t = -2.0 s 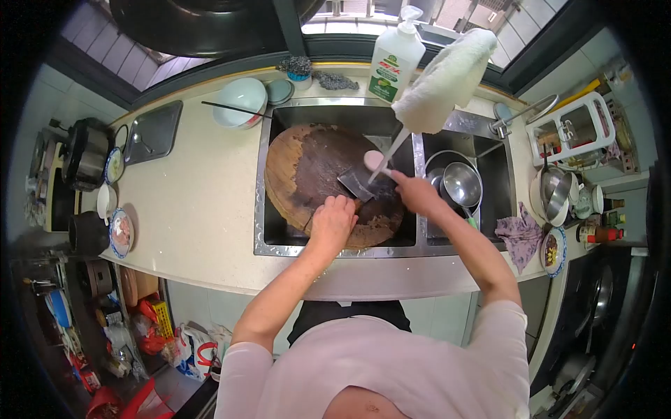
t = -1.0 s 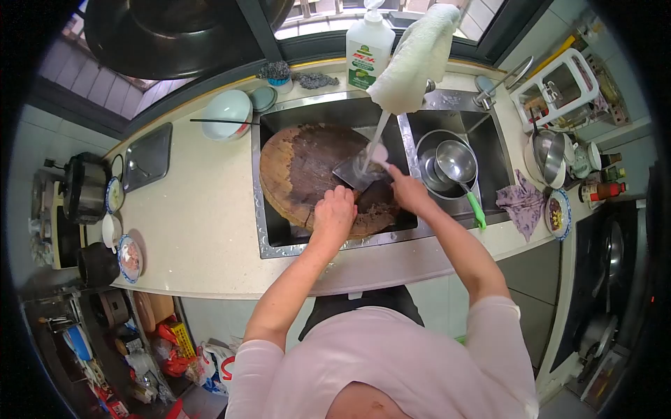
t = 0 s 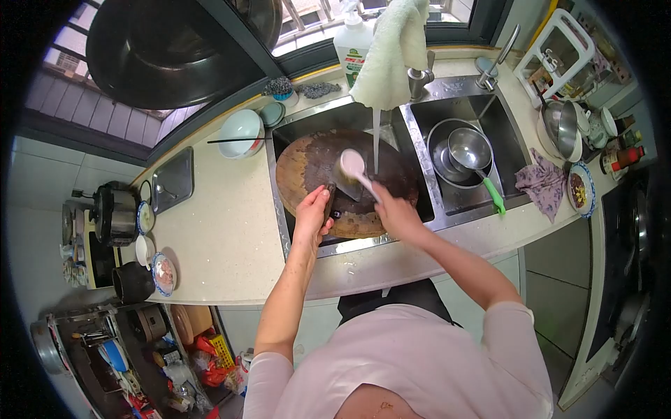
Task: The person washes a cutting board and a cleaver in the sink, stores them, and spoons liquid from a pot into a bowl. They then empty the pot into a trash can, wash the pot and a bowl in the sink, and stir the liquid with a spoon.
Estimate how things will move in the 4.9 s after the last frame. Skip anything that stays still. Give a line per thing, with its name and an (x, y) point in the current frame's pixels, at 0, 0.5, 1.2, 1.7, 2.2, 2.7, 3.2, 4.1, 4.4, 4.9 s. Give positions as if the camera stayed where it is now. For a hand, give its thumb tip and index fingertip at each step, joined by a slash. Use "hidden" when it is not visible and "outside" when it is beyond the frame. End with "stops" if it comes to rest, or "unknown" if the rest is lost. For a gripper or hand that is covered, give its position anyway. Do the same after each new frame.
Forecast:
pink long-handled scrub brush: (364, 179) (384, 175) (360, 161) (382, 154) (400, 179) (394, 166) (364, 193) (385, 174) (344, 160) (328, 166)
cleaver with wooden handle: (346, 182) (346, 185) (348, 183) (361, 192) (354, 183) (309, 170) (284, 194) (254, 224) (256, 216) (259, 217)
left hand: (326, 192)/(327, 187) (326, 191)/(325, 188) (327, 193)/(329, 190) (330, 199)/(339, 200) (334, 190)/(334, 186) (293, 220)/(283, 205) (272, 251)/(261, 237) (263, 269)/(253, 262) (269, 261)/(260, 253) (301, 192)/(290, 179)
right hand: (379, 208)/(376, 185) (396, 197)/(397, 178) (373, 186)/(372, 170) (389, 172)/(387, 156) (415, 206)/(414, 184) (402, 189)/(401, 170) (386, 221)/(377, 196) (401, 198)/(395, 176) (360, 181)/(354, 161) (353, 186)/(341, 165)

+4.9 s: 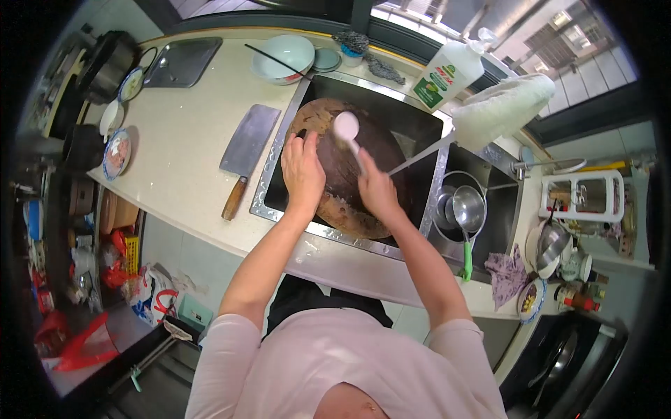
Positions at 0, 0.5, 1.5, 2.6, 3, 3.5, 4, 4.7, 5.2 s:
pink long-handled scrub brush: (353, 145) (369, 170) (364, 124) (368, 202) (341, 142) (376, 140) (351, 125) (370, 124) (376, 128)
left hand: (316, 153)/(315, 134) (310, 153)/(311, 134) (303, 154)/(300, 135) (302, 153)/(299, 137) (305, 151)/(300, 134) (306, 152)/(303, 134) (307, 152)/(306, 135) (310, 152)/(310, 136) (313, 152)/(315, 136)
right hand: (364, 178)/(366, 152) (384, 208)/(379, 177) (368, 147)/(369, 127) (383, 244)/(380, 211) (352, 179)/(351, 148) (382, 166)/(384, 140) (361, 158)/(360, 129) (371, 149)/(375, 123) (377, 158)/(381, 132)

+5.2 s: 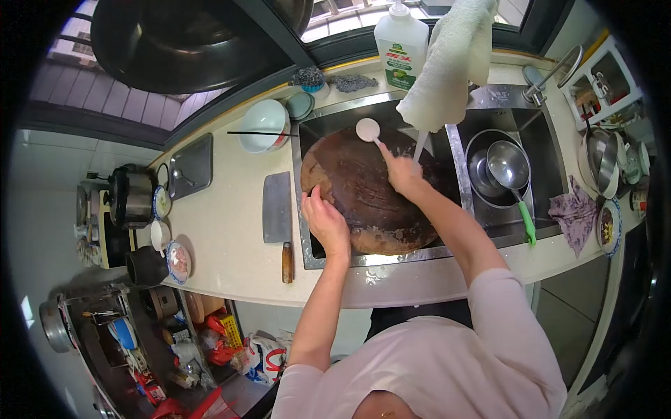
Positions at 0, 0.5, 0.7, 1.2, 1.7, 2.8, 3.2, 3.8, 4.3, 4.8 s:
pink long-handled scrub brush: (377, 141) (397, 166) (405, 192) (397, 189) (390, 171) (407, 163) (420, 195) (425, 172) (406, 179) (392, 175)
left hand: (325, 202)/(318, 188) (334, 198)/(328, 182) (375, 176)/(373, 165) (365, 149)/(361, 139) (343, 202)/(336, 175) (331, 200)/(327, 182) stops
right hand: (393, 168)/(383, 143) (409, 194)/(405, 168) (419, 226)/(420, 199) (412, 215)/(407, 192) (409, 180)/(400, 172) (406, 167)/(405, 156) (421, 206)/(421, 189) (426, 177)/(428, 168) (404, 190)/(402, 175) (391, 186)/(388, 168)

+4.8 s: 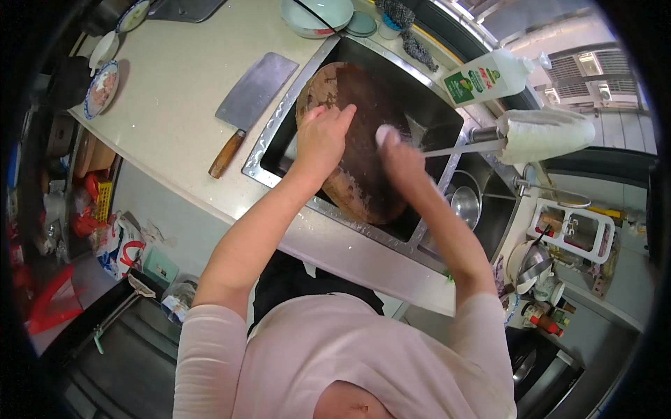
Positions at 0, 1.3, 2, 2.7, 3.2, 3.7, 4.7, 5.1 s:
pink long-handled scrub brush: (391, 145) (383, 171) (377, 115) (378, 111) (390, 160) (410, 133) (406, 163) (384, 122)
left hand: (339, 122)/(351, 108) (341, 120)/(352, 107) (342, 118)/(353, 101) (331, 94)/(333, 75) (332, 96)/(334, 76) (331, 95)/(331, 73) (331, 96)/(332, 73) (334, 96)/(337, 74)
right hand: (383, 152)/(393, 136) (372, 177)/(385, 153) (369, 113)/(379, 101) (372, 114)/(379, 95) (386, 159)/(390, 145) (402, 129)/(404, 126) (403, 163)/(409, 145) (376, 109)/(382, 93)

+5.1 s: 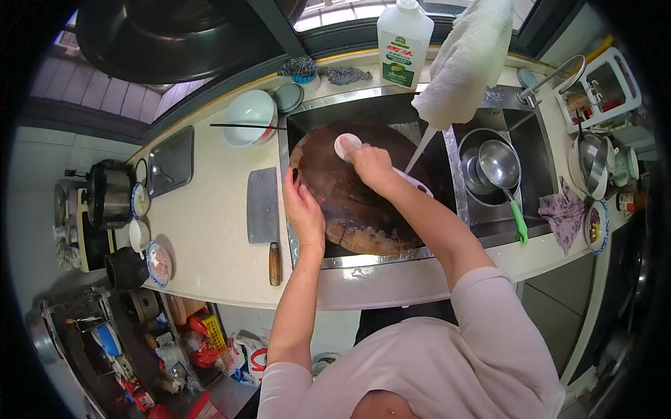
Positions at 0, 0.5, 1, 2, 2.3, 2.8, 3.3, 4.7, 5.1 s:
pink long-handled scrub brush: (366, 159) (391, 210) (394, 221) (387, 164) (409, 178) (447, 205) (450, 250) (421, 178) (373, 163)
left hand: (302, 186)/(290, 169) (302, 186)/(290, 170) (298, 189)/(284, 177) (314, 188)/(303, 164) (320, 187)/(316, 157) (414, 149)/(377, 144) (340, 193)/(332, 164) (322, 193)/(311, 171) (317, 193)/(303, 173)
right hand: (351, 155)/(345, 139) (378, 213)/(374, 193) (378, 229)/(355, 214) (374, 164)/(364, 145) (397, 181)/(387, 161) (431, 209)/(424, 183) (431, 246)/(426, 217) (415, 165)/(419, 144) (370, 154)/(369, 130)

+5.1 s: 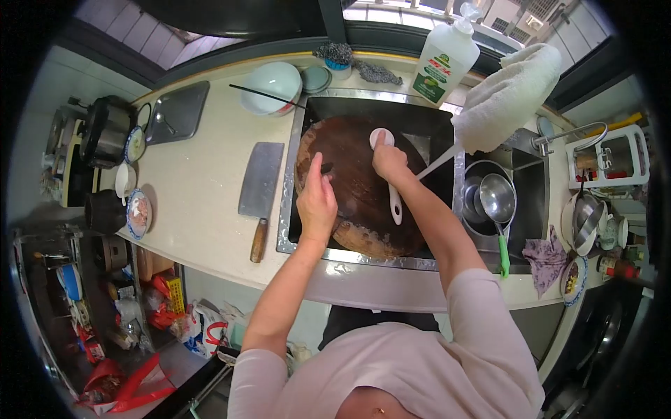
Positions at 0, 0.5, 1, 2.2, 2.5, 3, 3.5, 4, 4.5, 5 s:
pink long-handled scrub brush: (388, 164) (374, 149) (409, 164) (423, 220) (485, 235) (479, 226) stops
cleaver with wooden handle: (260, 186) (260, 186) (260, 186) (260, 186) (260, 186) (260, 186) (260, 186) (249, 194) (415, 178) (414, 171)
left hand: (325, 179)/(318, 155) (315, 179)/(304, 160) (318, 179)/(307, 158) (334, 174)/(322, 151) (412, 161)/(387, 140) (392, 158)/(367, 140) (295, 222)/(282, 212) (265, 251)/(251, 244) (401, 235)/(390, 218) (403, 192)/(413, 200)
right hand: (380, 155)/(385, 133) (367, 135)/(374, 119) (399, 146)/(407, 146) (414, 218)/(410, 194) (477, 235)/(483, 204) (478, 229)/(473, 225) (516, 84)/(504, 84) (504, 90)/(504, 86) stops

